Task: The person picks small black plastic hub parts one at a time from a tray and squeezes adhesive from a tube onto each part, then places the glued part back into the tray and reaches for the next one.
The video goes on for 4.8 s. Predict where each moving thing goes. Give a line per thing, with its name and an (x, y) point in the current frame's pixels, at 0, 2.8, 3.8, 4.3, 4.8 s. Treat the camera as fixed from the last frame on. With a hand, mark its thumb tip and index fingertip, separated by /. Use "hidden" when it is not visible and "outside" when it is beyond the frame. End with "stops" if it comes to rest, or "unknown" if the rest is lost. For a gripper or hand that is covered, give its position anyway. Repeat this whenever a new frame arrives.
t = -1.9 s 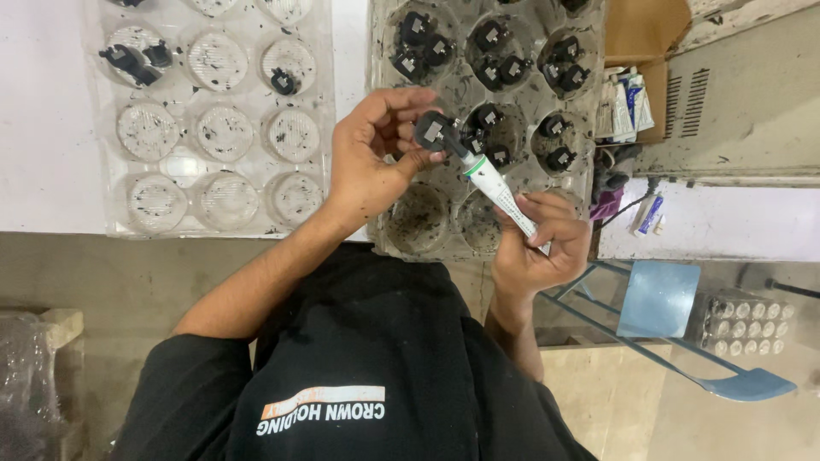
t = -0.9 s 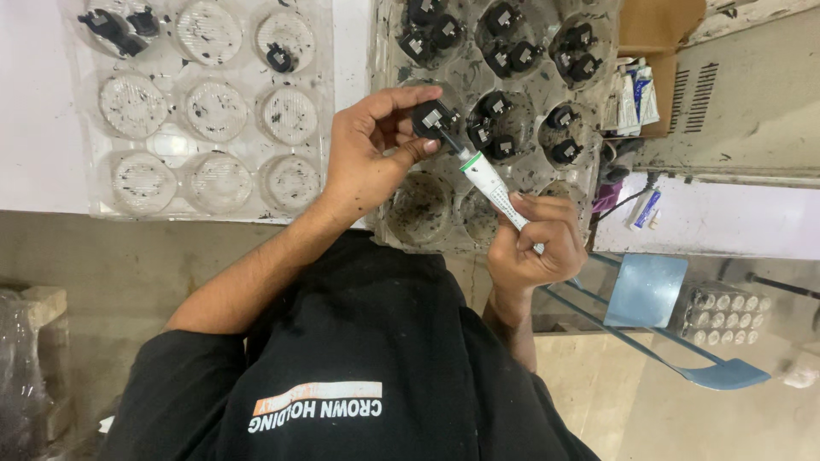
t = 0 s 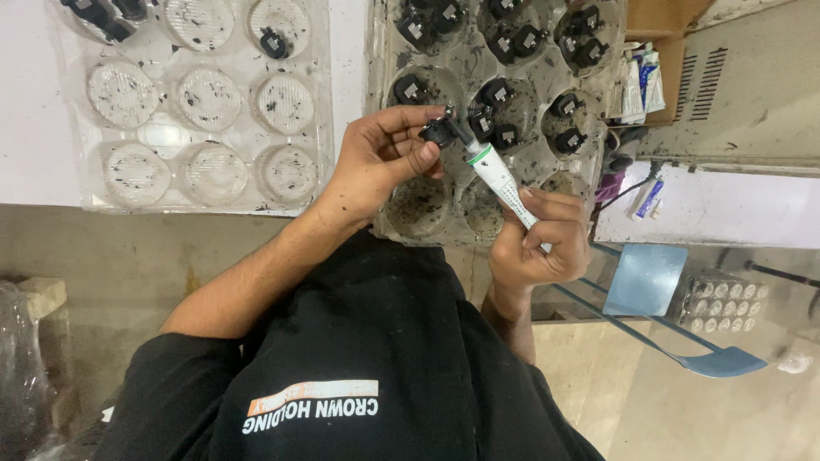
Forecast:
white and blue adhesive tube: (502, 183) (576, 184) (468, 193) (464, 188) (461, 185)
small black plastic part: (273, 42) (324, 33) (396, 134) (387, 131) (393, 140)
left hand: (435, 148)/(441, 114) (330, 49)/(324, 13) (403, 153)/(400, 103) (397, 151)/(390, 102) (396, 152)/(395, 111)
right hand: (510, 187)/(529, 235) (575, 205)/(602, 222) (493, 209)/(507, 246) (490, 204)/(503, 245) (481, 197)/(500, 239)

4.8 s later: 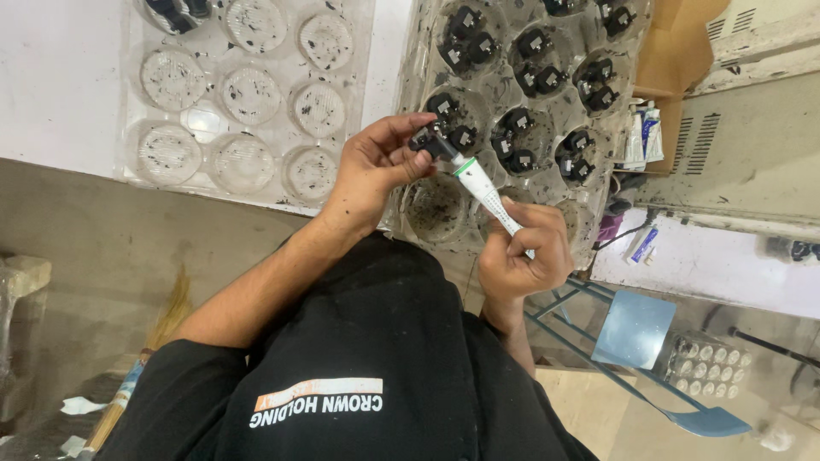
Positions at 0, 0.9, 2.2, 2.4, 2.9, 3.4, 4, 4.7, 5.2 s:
white and blue adhesive tube: (484, 192) (486, 193) (583, 244) (616, 278) (698, 428) (698, 445) outside outside outside
small black plastic part: (429, 142) (431, 152) (435, 190) (467, 186) (502, 225) hidden hidden hidden hidden
clear plastic tray of round hubs: hidden hidden hidden hidden hidden hidden hidden outside (818, 208)
left hand: (427, 156)/(430, 120) (421, 159)/(438, 141) (417, 203)/(440, 178) (466, 228)/(489, 201) (613, 382)/(631, 374) (653, 409)/(661, 403) (739, 357)/(746, 352) (773, 290)/(772, 273) (771, 249)/(768, 231)
right hand: (500, 206)/(516, 245) (504, 208)/(521, 247) (583, 254)/(597, 293) (612, 287)/(623, 326) (696, 435)/outside (696, 453)/outside outside outside outside

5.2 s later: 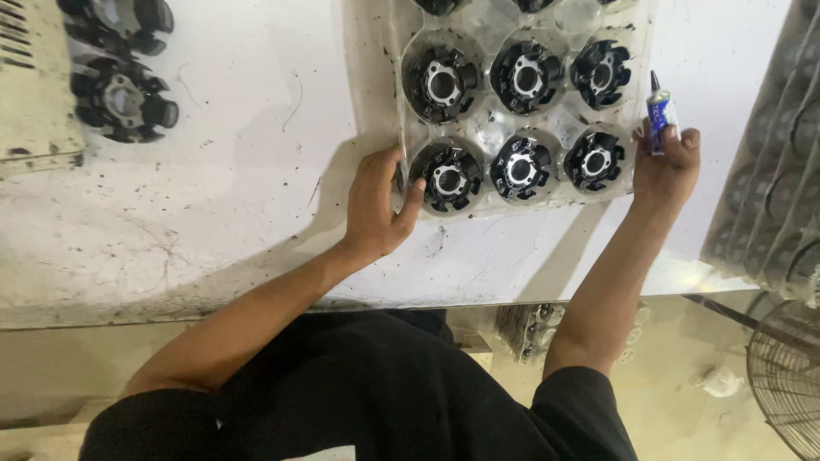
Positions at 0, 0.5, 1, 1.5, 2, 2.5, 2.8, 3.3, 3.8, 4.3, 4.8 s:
white and blue adhesive tube: (661, 120) (624, 124) (551, 186) (508, 256) (481, 270) (428, 270) (410, 279) (420, 286) (412, 300) (401, 314) (407, 303)
clear plastic tray of round hubs: (519, 74) (480, 121) (411, 180) (418, 165) stops
round black hub with metal centre: (446, 177) (396, 190) (330, 251) (324, 233) (321, 347) (257, 246) (249, 215) (263, 240) (295, 423) (288, 442) (285, 424)
round black hub with metal centre: (441, 85) (398, 101) (336, 155) stops
left hand: (420, 184)/(401, 145) (356, 176)/(361, 148) (266, 213)/(252, 185) (339, 245)/(307, 224) (323, 353)/(292, 282) (155, 217)/(220, 134) (191, 189)/(232, 114) (186, 192)/(240, 159) (270, 321)/(317, 287) (290, 330)/(327, 301) (285, 319)/(332, 280)
right hand: (675, 131)/(686, 139) (626, 143)/(621, 142) (558, 203)/(561, 222) (502, 276)/(528, 289) (473, 289)/(507, 309) (430, 282)/(462, 317) (413, 289)/(447, 323) (425, 301)/(453, 331) (418, 308)/(448, 348) (423, 317)/(434, 365) (435, 309)/(439, 357)

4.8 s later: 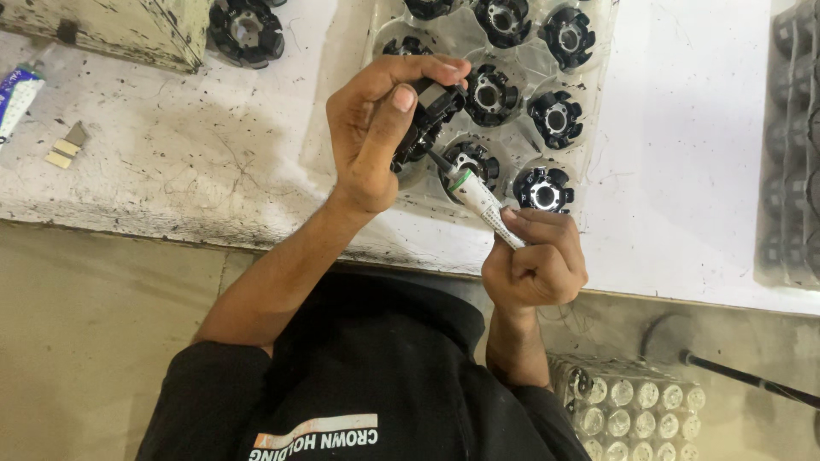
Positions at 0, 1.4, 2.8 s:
white and blue adhesive tube: (483, 205) (484, 207) (569, 211)
round black hub with metal centre: (423, 124) (396, 132) (391, 162)
round black hub with metal centre: (407, 50) (407, 50) (429, 91)
left hand: (404, 95)/(446, 79) (345, 101)/(400, 85) (445, 113)/(420, 102)
right hand: (511, 214)/(520, 263) (499, 209)/(520, 260) (575, 230)/(595, 253)

